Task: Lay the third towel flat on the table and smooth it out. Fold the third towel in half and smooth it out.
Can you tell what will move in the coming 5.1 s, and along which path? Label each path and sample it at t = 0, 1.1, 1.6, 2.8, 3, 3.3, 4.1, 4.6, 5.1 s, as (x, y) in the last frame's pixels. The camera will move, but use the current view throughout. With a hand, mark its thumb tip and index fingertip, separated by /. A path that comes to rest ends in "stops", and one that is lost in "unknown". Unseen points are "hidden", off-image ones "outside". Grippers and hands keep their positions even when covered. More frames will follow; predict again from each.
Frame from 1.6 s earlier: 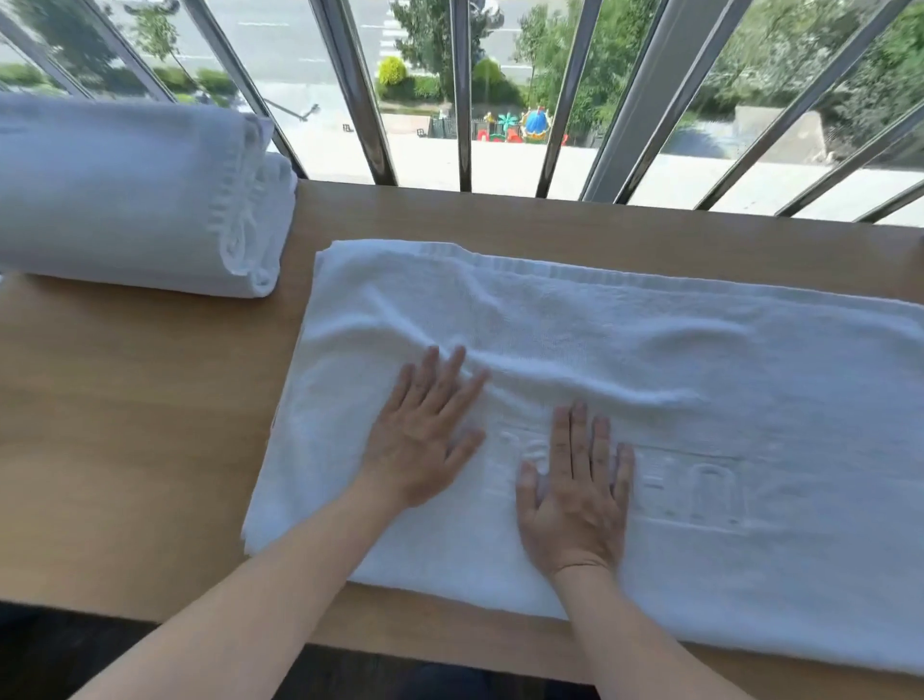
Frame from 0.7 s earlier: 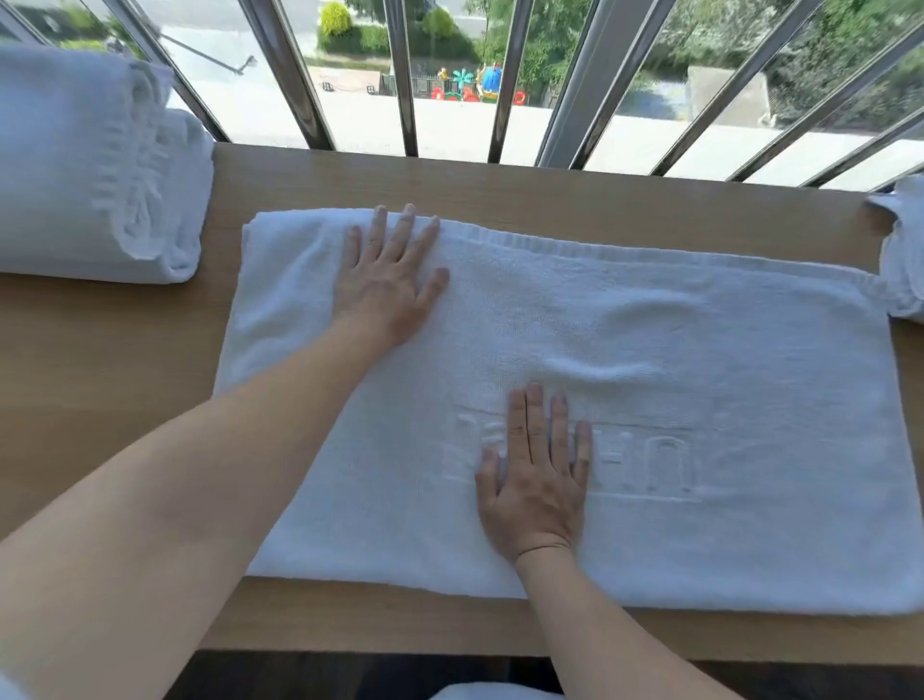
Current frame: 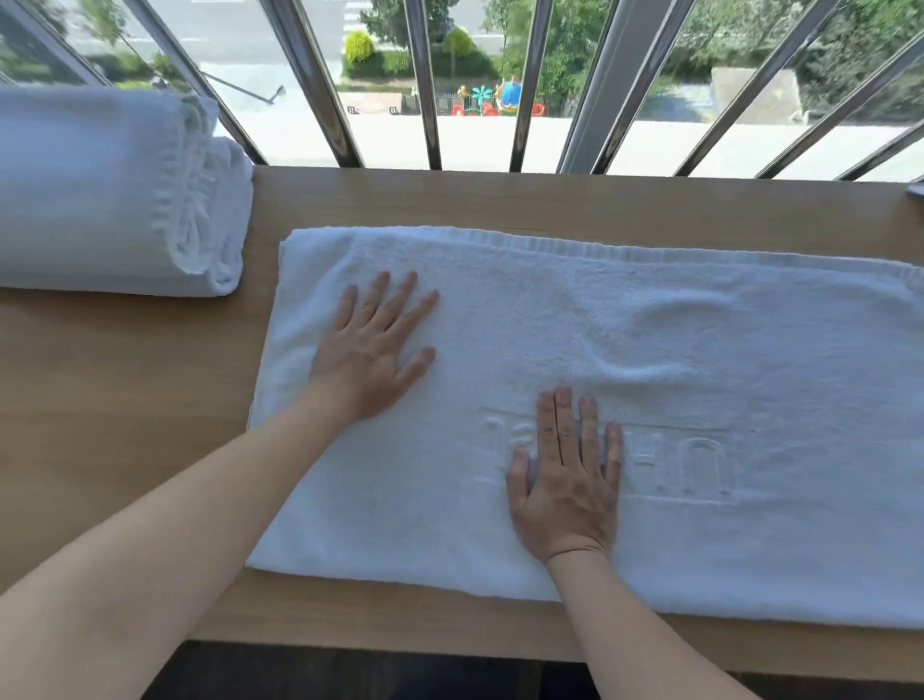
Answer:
large white embossed towel: (606, 426) (606, 426) (606, 426) (606, 426) (606, 426) (606, 426) (606, 426) (624, 332) (570, 327)
left hand: (425, 345)/(423, 288) (344, 485)/(319, 424) (539, 474)/(519, 406) (668, 446)/(634, 378) (670, 444)/(635, 377) (713, 436)/(678, 373) outside/(915, 265) outside/(908, 295) outside/(903, 291)
right hand: (524, 452)/(555, 396) (526, 455)/(554, 398) (568, 457)/(569, 405) (714, 273)/(714, 233) (722, 361)/(722, 311) (852, 360)/(881, 318) outside outside (888, 517)/(901, 537)

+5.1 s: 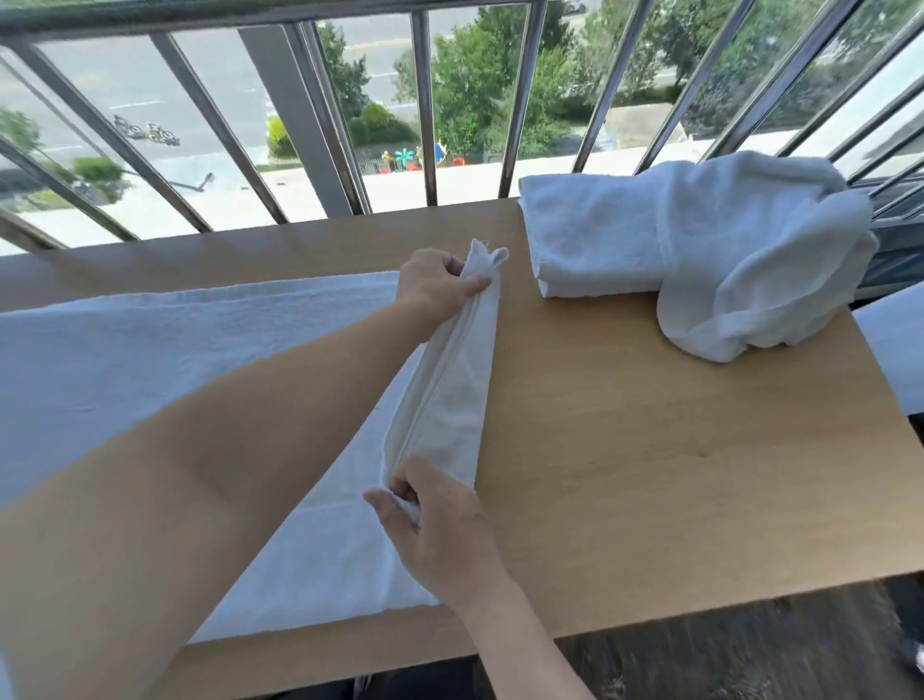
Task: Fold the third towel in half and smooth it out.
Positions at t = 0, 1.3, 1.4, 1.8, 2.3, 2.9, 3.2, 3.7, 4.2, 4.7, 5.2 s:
large white embossed towel: (159, 368) (34, 474) (63, 470) (63, 480) (35, 475) (6, 478) outside outside outside outside outside
left hand: (490, 276)/(467, 287) outside outside outside outside outside outside outside outside outside outside
right hand: (371, 490)/(404, 505) outside outside outside outside (12, 536)/(56, 465) (8, 545)/(47, 473) (3, 542)/(44, 471) outside/(38, 478) outside/(18, 490) (40, 551)/(75, 483)

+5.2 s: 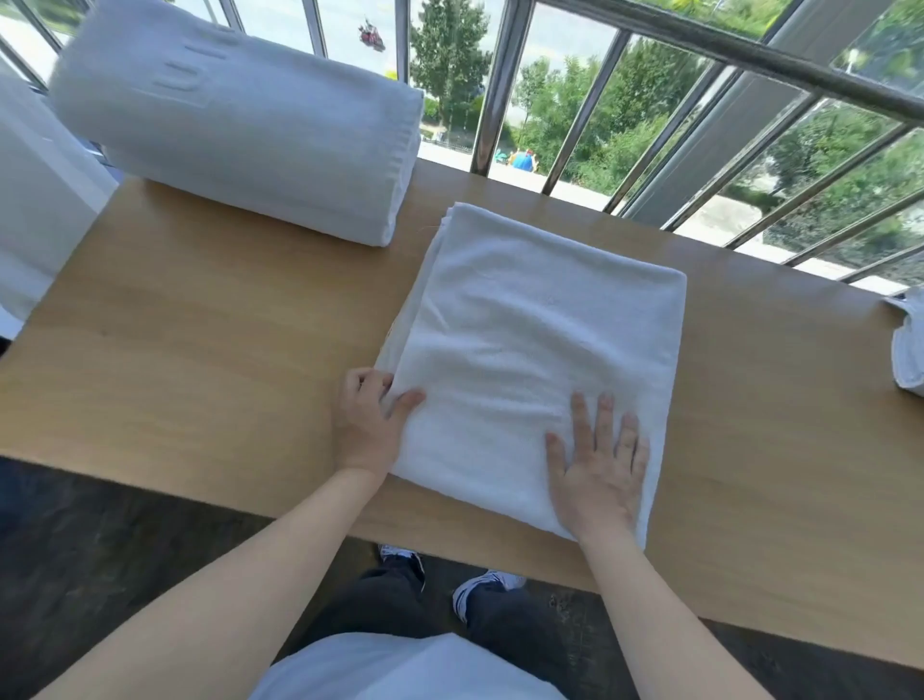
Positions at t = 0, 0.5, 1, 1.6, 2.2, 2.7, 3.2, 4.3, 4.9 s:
large white embossed towel: (534, 368) (570, 386) (594, 349) (601, 342) stops
left hand: (423, 390)/(399, 391) (496, 412)/(487, 371) (551, 365)/(539, 319) (563, 380)/(551, 328) (571, 376)/(556, 332) (572, 387)/(585, 352) (593, 267)/(600, 231) (548, 320)/(542, 277) (576, 374)/(558, 321)
right hand: (556, 434)/(591, 394) (535, 409)/(529, 434) (583, 406)/(581, 368) (673, 275)/(696, 247) (615, 375)/(628, 334) (598, 377)/(618, 336) (595, 375)/(619, 336) (606, 374)/(624, 336) (605, 376)/(619, 338)

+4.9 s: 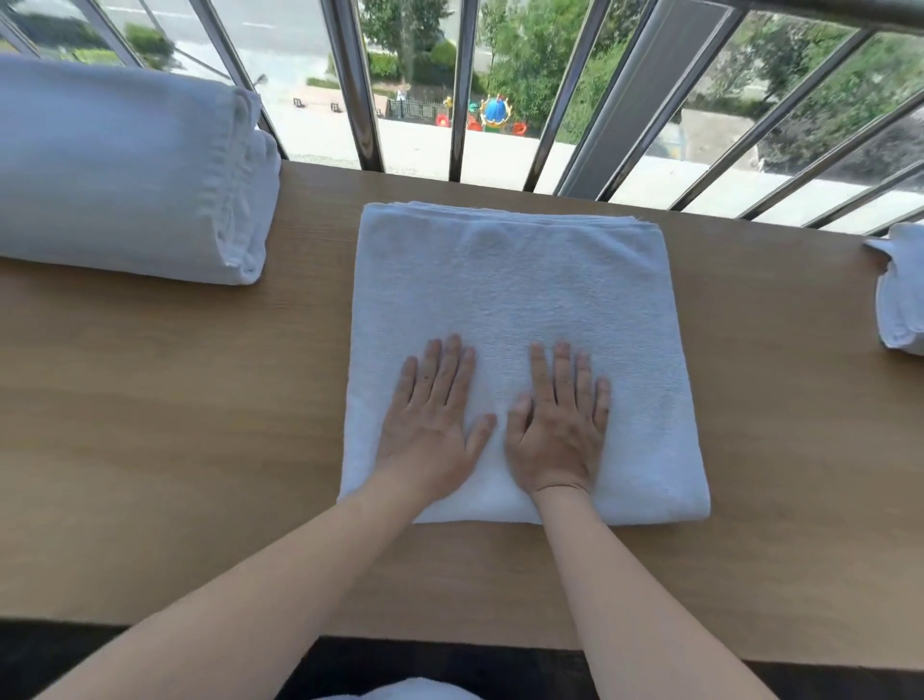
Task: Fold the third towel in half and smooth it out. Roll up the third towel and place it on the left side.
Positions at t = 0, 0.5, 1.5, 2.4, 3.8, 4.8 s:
large white embossed towel: (517, 361) (517, 361) (511, 376) (536, 304) (534, 275) (528, 288)
left hand: (486, 408)/(462, 343) (460, 466)/(456, 404) (405, 515)/(415, 464) (406, 223)/(365, 263) (511, 245)/(505, 192) (406, 201)/(361, 267)
right hand: (528, 397)/(542, 348) (593, 447)/(626, 400) (548, 528)/(569, 452) (625, 277)/(611, 262) (553, 261)/(557, 214) (638, 244)/(674, 222)

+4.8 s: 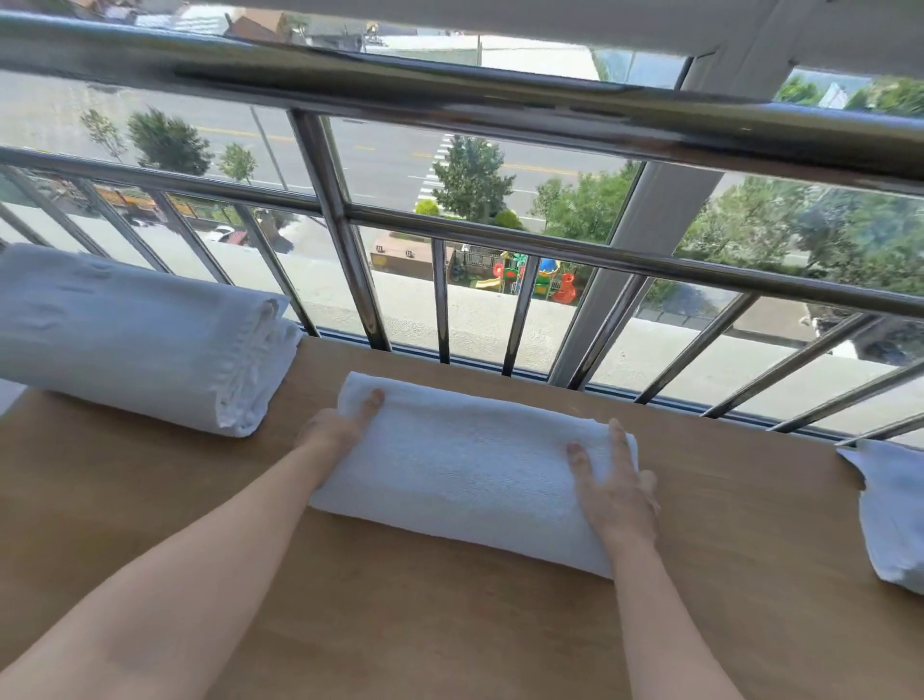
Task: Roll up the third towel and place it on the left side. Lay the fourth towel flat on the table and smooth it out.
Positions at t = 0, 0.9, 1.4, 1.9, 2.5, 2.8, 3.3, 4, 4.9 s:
large white embossed towel: (476, 469) (156, 371) (32, 280) (88, 320) (75, 300) stops
left hand: (379, 384)/(344, 429) outside/(32, 295) outside outside (46, 263)/(82, 228) (48, 266)/(83, 233) (212, 386)/(257, 347) outside/(502, 621) outside
right hand: (578, 441)/(619, 421) (319, 325)/(394, 291) (131, 229)/(192, 201) (180, 271)/(225, 252) (100, 280)/(151, 249) (173, 304)/(216, 272) (215, 401)/(262, 374) outside/(659, 690) outside

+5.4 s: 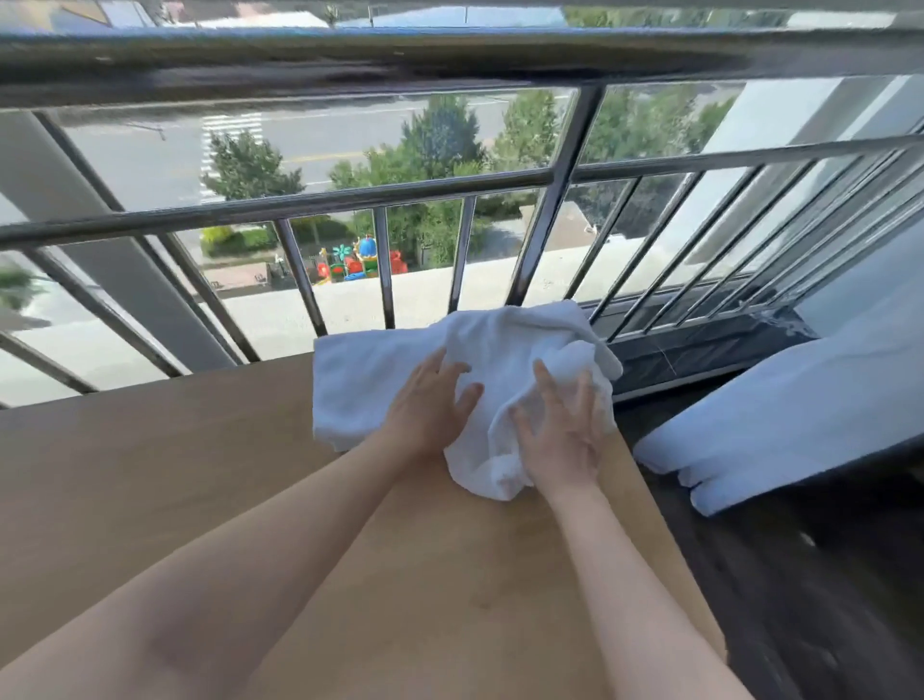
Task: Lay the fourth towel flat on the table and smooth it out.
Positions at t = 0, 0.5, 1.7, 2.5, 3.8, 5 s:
small white hand towel: (523, 393) (528, 387) outside outside outside outside
left hand: (479, 385)/(467, 367) (490, 362)/(480, 353) outside outside outside outside
right hand: (516, 403)/(540, 362) (509, 403)/(524, 375) outside outside outside outside

